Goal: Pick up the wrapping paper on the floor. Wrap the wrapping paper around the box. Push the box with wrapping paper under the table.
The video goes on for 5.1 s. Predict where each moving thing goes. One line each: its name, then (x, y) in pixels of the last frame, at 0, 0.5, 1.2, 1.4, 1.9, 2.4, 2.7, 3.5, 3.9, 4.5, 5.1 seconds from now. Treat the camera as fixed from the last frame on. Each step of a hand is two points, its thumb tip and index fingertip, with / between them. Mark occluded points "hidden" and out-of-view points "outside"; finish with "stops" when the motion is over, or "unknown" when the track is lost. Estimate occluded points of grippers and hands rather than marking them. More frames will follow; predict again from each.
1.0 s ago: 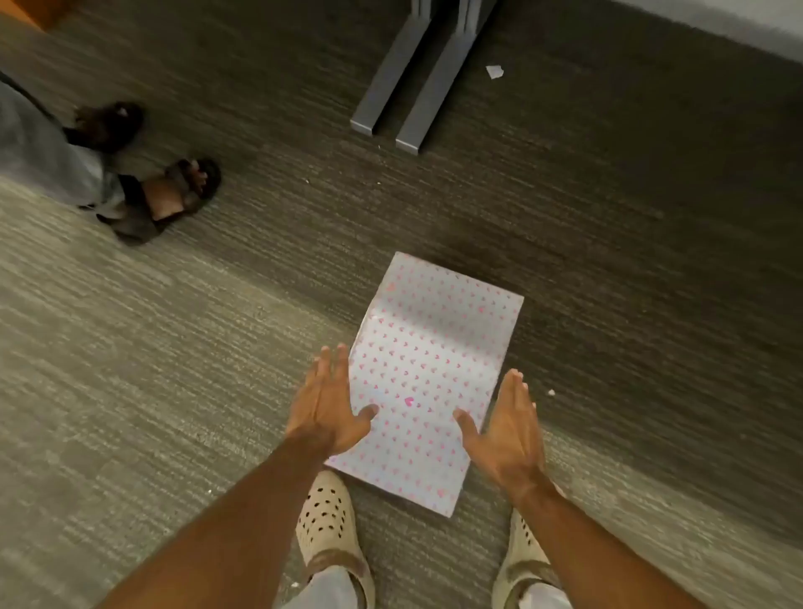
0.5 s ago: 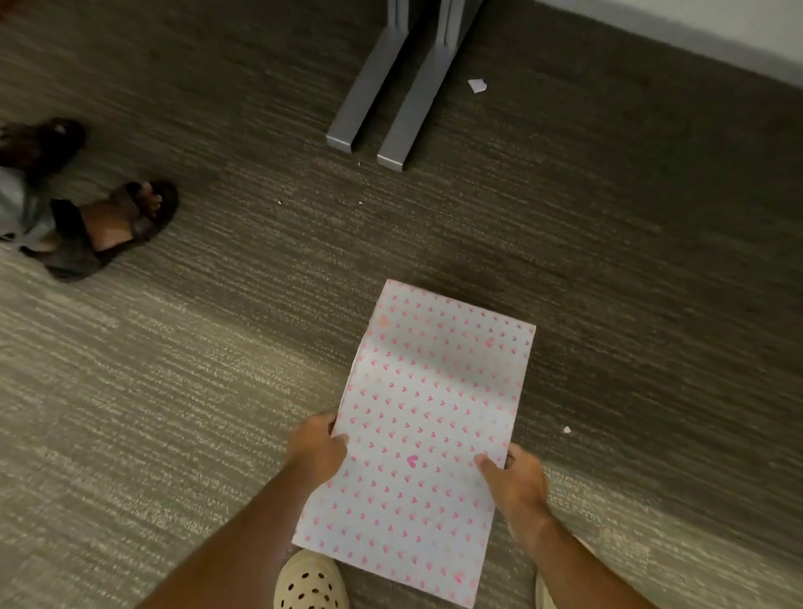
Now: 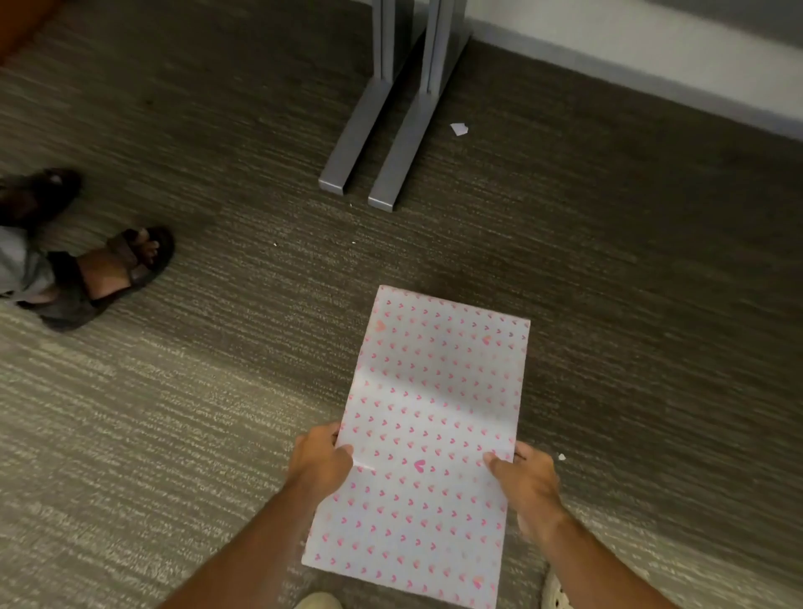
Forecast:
box wrapped in white paper with pink hearts: (424, 439) (457, 330) (484, 237) (481, 223) (482, 222) (480, 221) (480, 223) (479, 225) (478, 225) (478, 188) (473, 163)
left hand: (344, 445)/(350, 433) (376, 318)/(375, 313) (428, 224)/(419, 220) (429, 214)/(419, 209) (431, 208)/(421, 206) (428, 205)/(418, 204) (440, 212)/(427, 172) (437, 245)/(415, 212) (417, 242)/(412, 233) (424, 192)/(419, 186) (421, 164)/(416, 159)
right hand: (485, 456)/(488, 447) (523, 339)/(522, 338) (533, 244)/(536, 251) (528, 228)/(534, 231) (528, 222)/(533, 227) (527, 220)/(534, 224) (513, 225)/(549, 198) (504, 264)/(547, 251) (520, 269)/(530, 264) (520, 224)/(528, 220) (516, 192)/(520, 186)

